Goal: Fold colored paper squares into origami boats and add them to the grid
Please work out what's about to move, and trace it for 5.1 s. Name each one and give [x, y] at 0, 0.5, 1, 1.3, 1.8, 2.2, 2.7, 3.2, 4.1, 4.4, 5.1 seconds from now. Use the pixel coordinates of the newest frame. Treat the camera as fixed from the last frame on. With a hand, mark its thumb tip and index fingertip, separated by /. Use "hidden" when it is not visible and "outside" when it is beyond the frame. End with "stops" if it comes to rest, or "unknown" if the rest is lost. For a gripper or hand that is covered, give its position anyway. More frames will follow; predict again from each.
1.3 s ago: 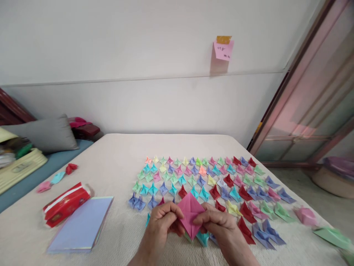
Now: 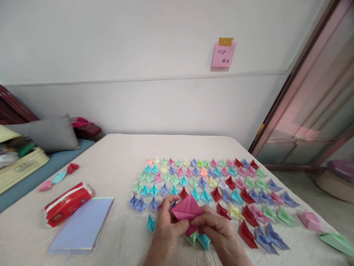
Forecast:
pink folded origami paper: [188, 211] [187, 212] [187, 214] [192, 219] [192, 226] [193, 226] [192, 224] [190, 215] [190, 216] [190, 215] [190, 218]
left hand: [191, 219]/[179, 199] [187, 218]/[177, 196] [187, 220]/[177, 198] [191, 228]/[183, 201] [184, 210]/[179, 199] [185, 208]/[183, 204] [185, 210]/[181, 227] [185, 208]/[184, 216] [189, 212]/[179, 223] [189, 215]/[180, 207] [192, 223]/[194, 221]
right hand: [200, 226]/[191, 229] [200, 208]/[201, 222] [194, 216]/[198, 229] [192, 218]/[189, 220] [189, 221]/[189, 228] [190, 220]/[191, 228] [189, 218]/[195, 231] [194, 219]/[197, 226] [196, 215]/[204, 224] [194, 214]/[200, 211] [195, 217]/[200, 209]

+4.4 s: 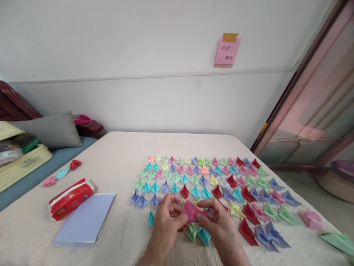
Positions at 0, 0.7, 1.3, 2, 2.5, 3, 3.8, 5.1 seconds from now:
pink folded origami paper: [191, 212] [191, 215] [183, 224] [192, 221] [190, 221] [193, 219] [189, 212] [189, 215]
left hand: [190, 212]/[181, 203] [193, 220]/[195, 218] [188, 222]/[191, 213] [198, 227]/[198, 216] [192, 217]/[187, 228] [204, 231]/[196, 221] [190, 211]/[191, 225] [191, 215]/[194, 222]
right hand: [195, 211]/[201, 208] [196, 214]/[201, 206] [196, 222]/[186, 216] [197, 219]/[200, 227] [194, 220]/[198, 229] [196, 215]/[200, 221] [205, 217]/[201, 215] [196, 218]/[194, 221]

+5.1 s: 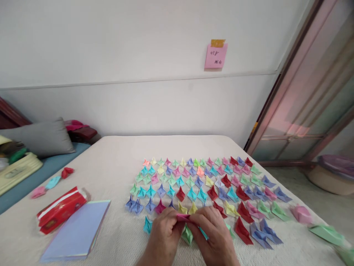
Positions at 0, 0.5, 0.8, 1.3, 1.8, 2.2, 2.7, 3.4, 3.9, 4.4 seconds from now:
pink folded origami paper: [184, 218] [187, 218] [187, 226] [185, 223] [188, 225] [187, 219] [183, 220] [186, 219] [182, 229] [186, 217]
left hand: [186, 218]/[189, 225] [180, 210]/[181, 221] [189, 227]/[186, 224] [182, 212]/[186, 220] [185, 217]/[186, 226] [182, 213]/[182, 219] [185, 220]/[186, 219] [187, 222]/[184, 226] [185, 213]/[182, 224] [186, 221]/[182, 209]
right hand: [191, 220]/[188, 224] [194, 220]/[196, 230] [188, 222]/[190, 233] [191, 220]/[192, 231] [189, 219]/[192, 231] [194, 213]/[197, 221] [190, 216]/[193, 222] [187, 217]/[190, 220] [185, 218]/[188, 229] [189, 216]/[191, 211]

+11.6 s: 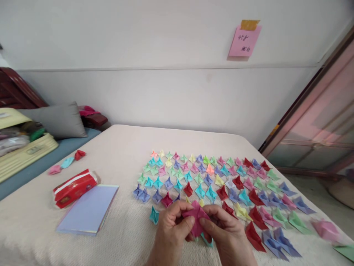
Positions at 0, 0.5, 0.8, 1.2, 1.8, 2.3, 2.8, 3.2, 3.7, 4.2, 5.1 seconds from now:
pink folded origami paper: [196, 218] [197, 219] [197, 217] [198, 214] [195, 214] [196, 217] [196, 217] [197, 218] [198, 216] [196, 217] [195, 208]
left hand: [194, 216]/[196, 215] [193, 219]/[193, 226] [189, 216]/[192, 221] [192, 223]/[192, 222] [189, 219]/[194, 213] [195, 219]/[195, 220] [193, 221]/[192, 219] [195, 220]/[189, 205] [195, 218]/[194, 220] [198, 218]/[196, 224] [195, 212]/[192, 206]
right hand: [198, 215]/[200, 217] [201, 224]/[202, 232] [202, 223]/[197, 227] [202, 226]/[197, 228] [204, 220]/[206, 216] [206, 223]/[207, 224] [206, 225]/[206, 233] [204, 216]/[206, 219] [200, 215]/[205, 234] [197, 216]/[203, 234] [199, 212]/[204, 232]

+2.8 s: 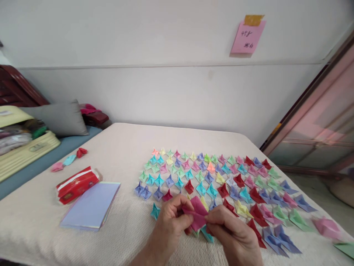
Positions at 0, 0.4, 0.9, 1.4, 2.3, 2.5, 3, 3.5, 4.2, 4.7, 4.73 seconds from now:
pink folded origami paper: [197, 213] [198, 214] [200, 213] [197, 213] [196, 204] [190, 203] [200, 222] [196, 212] [196, 214] [203, 224] [203, 224]
left hand: [195, 217]/[193, 215] [196, 216]/[191, 201] [197, 214]/[195, 216] [199, 214]/[197, 221] [196, 208]/[193, 203] [188, 202]/[184, 192] [196, 209]/[200, 208] [193, 217]/[193, 218] [198, 212]/[199, 219] [197, 217]/[201, 218] [197, 216]/[202, 218]
right hand: [207, 221]/[207, 229] [205, 212]/[208, 216] [201, 212]/[206, 230] [198, 213]/[204, 230] [200, 209]/[205, 228] [202, 207]/[199, 228] [202, 216]/[198, 218] [200, 213]/[202, 224] [199, 214]/[197, 213] [208, 220]/[207, 222] [208, 220]/[207, 223]

